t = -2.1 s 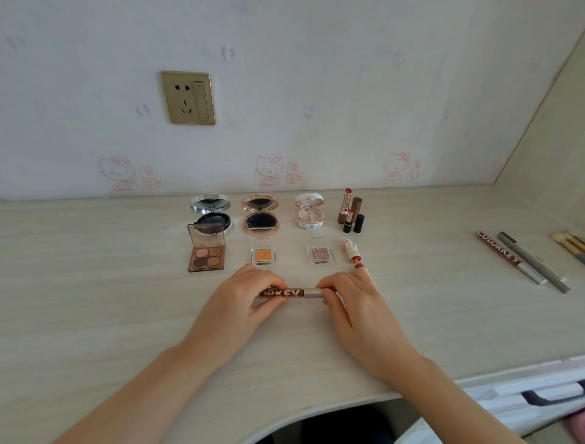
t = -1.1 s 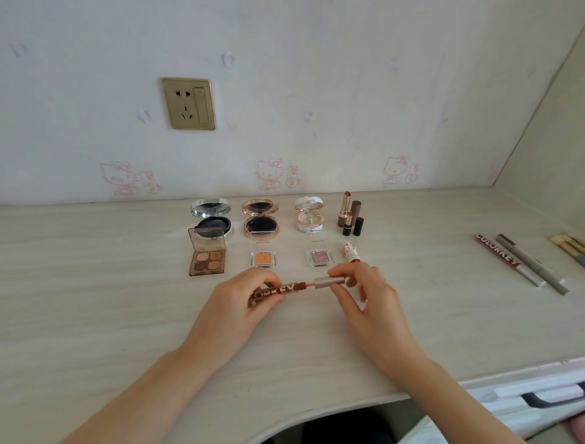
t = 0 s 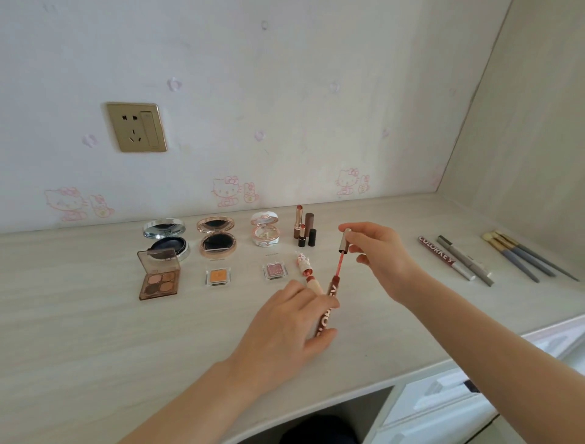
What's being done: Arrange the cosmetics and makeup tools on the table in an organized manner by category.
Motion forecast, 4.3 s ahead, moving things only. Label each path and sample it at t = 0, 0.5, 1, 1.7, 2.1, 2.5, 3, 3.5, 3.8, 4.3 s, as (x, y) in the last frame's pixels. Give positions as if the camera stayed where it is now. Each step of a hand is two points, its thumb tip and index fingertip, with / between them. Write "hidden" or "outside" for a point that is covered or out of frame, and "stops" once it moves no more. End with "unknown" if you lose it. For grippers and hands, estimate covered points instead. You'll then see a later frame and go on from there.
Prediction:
brown Colorkey lip gloss with rose-gold cap: (333, 287) (347, 289) (338, 291) (330, 294) (331, 297) (333, 302) (318, 272) stops
left hand: (337, 328)/(338, 302) (367, 346)/(360, 297) (367, 338)/(349, 298) (360, 332)/(342, 296) (360, 331)/(344, 294) (360, 334)/(350, 299) (398, 293)/(400, 285) (423, 254)/(433, 244) (429, 247)/(444, 236) (429, 252)/(434, 251)
right hand: (347, 235)/(336, 228) (341, 235)/(336, 233) (323, 246)/(318, 243) (309, 251)/(307, 249) (318, 247)/(314, 242) (354, 260)/(344, 254) (435, 284)/(429, 267) (474, 267)/(464, 256) (458, 260)/(459, 258) (455, 264)/(455, 262)

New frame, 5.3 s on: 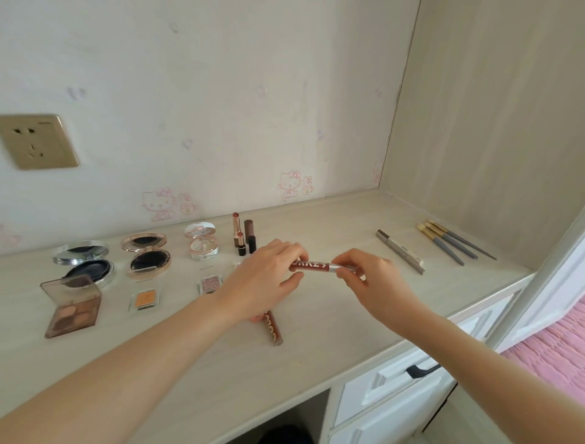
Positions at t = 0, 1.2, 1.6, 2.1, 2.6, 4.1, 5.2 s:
red Colorkey lip gloss with silver cap: (318, 266) (161, 328) (153, 325) (152, 325) (153, 325) (160, 309) (273, 296)
left hand: (302, 268)/(306, 262) (141, 336)/(154, 328) (137, 335)/(147, 327) (135, 335)/(143, 322) (136, 334)/(143, 325) (130, 338)/(135, 317) (282, 357)/(285, 319)
right hand: (339, 269)/(332, 266) (189, 326)/(182, 313) (183, 312)/(173, 312) (193, 314)/(186, 311) (189, 322)/(186, 302) (212, 285)/(209, 269) (272, 243)/(268, 240)

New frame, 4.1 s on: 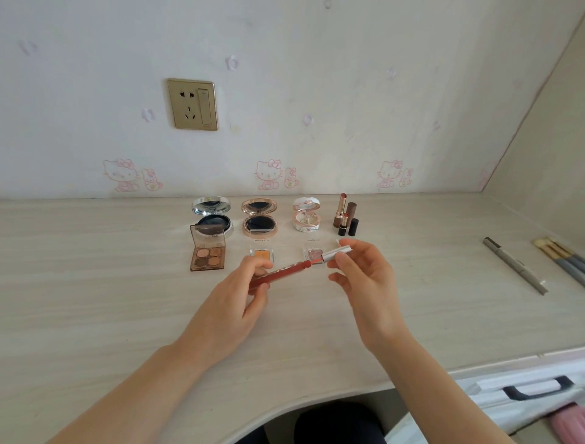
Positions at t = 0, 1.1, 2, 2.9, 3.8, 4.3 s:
red Colorkey lip gloss with silver cap: (298, 267) (397, 280) (384, 275) stops
left hand: (267, 286)/(275, 269) (404, 338)/(405, 304) (415, 325)/(408, 306) (415, 323)/(409, 296) (419, 296)/(414, 282) (461, 269)/(466, 265)
right hand: (339, 256)/(338, 241) (392, 229)/(387, 225) (366, 240)/(361, 238) (359, 238)/(357, 234) (466, 306)/(453, 287) (530, 303)/(515, 288)

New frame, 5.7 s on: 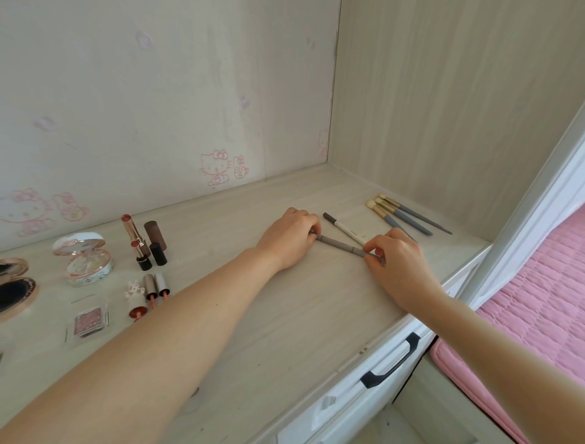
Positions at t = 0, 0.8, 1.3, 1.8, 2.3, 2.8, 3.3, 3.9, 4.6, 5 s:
gray eyebrow pencil: (344, 246) (258, 284) (113, 346) outside outside (29, 370) (25, 413) (10, 417) outside (83, 368)
small gray pencil cap: hidden hidden hidden hidden hidden hidden hidden (14, 419) (55, 372) (106, 330)
left hand: (312, 231)/(317, 231) (212, 284)/(216, 281) (6, 371)/(11, 361) outside outside outside outside outside outside (43, 358)/(41, 343)
right hand: (368, 252)/(365, 247) (303, 294)/(302, 292) (169, 361)/(154, 360) (12, 442)/(11, 424) outside (1, 375)/(6, 345) (25, 414)/(40, 408) (31, 414)/(21, 401) (51, 380)/(55, 370) (104, 333)/(100, 319)

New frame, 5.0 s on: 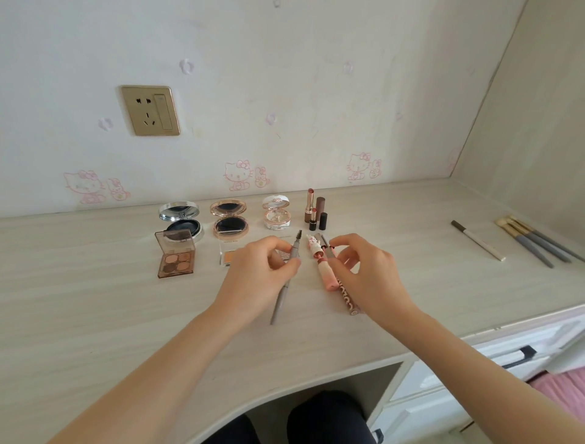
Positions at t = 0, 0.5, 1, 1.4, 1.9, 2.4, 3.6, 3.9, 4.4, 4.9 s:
gray eyebrow pencil: (286, 279) (358, 278) (363, 288) (365, 277) (356, 274) (352, 275) (351, 268) stops
small gray pencil cap: (330, 254) (385, 249) (388, 261) (385, 265) (363, 262) hidden hidden hidden (353, 260) (353, 260)
white eyeliner pen: (478, 240) (478, 240) (478, 240) (478, 240) (478, 240) (478, 240) (476, 242) (467, 247) (455, 244) (373, 248)
dark gray eyeliner cap: (458, 225) (458, 225) (458, 225) (458, 225) (458, 225) (458, 225) (460, 231) (447, 235) (430, 232) (350, 226)
left hand: (298, 259)/(295, 251) (367, 249)/(365, 247) (374, 255)/(365, 255) (385, 285)/(376, 264) (376, 285)/(364, 261) (367, 261)/(362, 259) (455, 229)/(464, 228) (440, 227)/(445, 230) (424, 228)/(426, 227) (342, 221)/(348, 215)
right hand: (329, 255)/(327, 246) (385, 249)/(382, 242) (387, 258)/(386, 253) (392, 267)/(382, 257) (370, 264)/(359, 252) (373, 263)/(365, 243) (494, 249)/(488, 247) (494, 254)/(488, 252) (487, 258)/(480, 255) (402, 278)/(394, 268)

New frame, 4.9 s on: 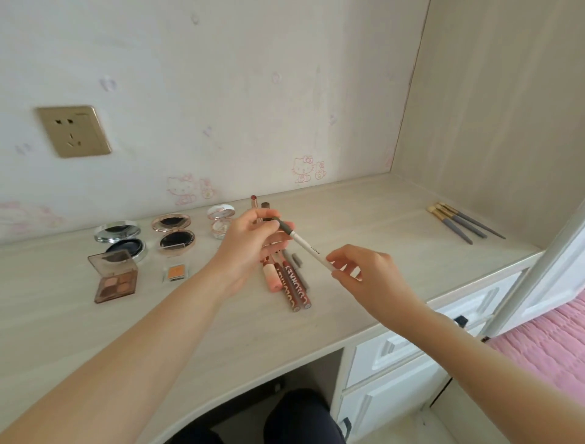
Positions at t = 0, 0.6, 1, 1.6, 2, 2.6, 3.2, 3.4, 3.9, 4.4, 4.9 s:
white eyeliner pen: (306, 245) (188, 264) (166, 270) (180, 296) (182, 300) (179, 300) (176, 301) (172, 300) (202, 268) (290, 251) (312, 238)
dark gray eyeliner cap: (284, 227) (183, 235) (175, 238) (203, 292) (203, 296) (200, 296) (208, 293) (216, 289) (265, 256) (321, 243) (338, 252)
left hand: (275, 224)/(281, 217) (196, 256)/(204, 249) (182, 260)/(186, 251) (195, 297)/(196, 289) (204, 297)/(193, 303) (207, 295)/(178, 311) (211, 306)/(188, 305) (189, 300)/(185, 303) (212, 273)/(217, 260) (299, 251)/(299, 251) (328, 260)/(319, 262)
right hand: (334, 271)/(327, 262) (212, 303)/(214, 288) (201, 302)/(203, 291) (221, 287)/(217, 286) (222, 295)/(213, 291) (226, 297)/(212, 291) (235, 298)/(218, 287) (248, 294)/(230, 286) (268, 259)/(267, 256) (323, 245)/(317, 239) (339, 252)/(336, 247)

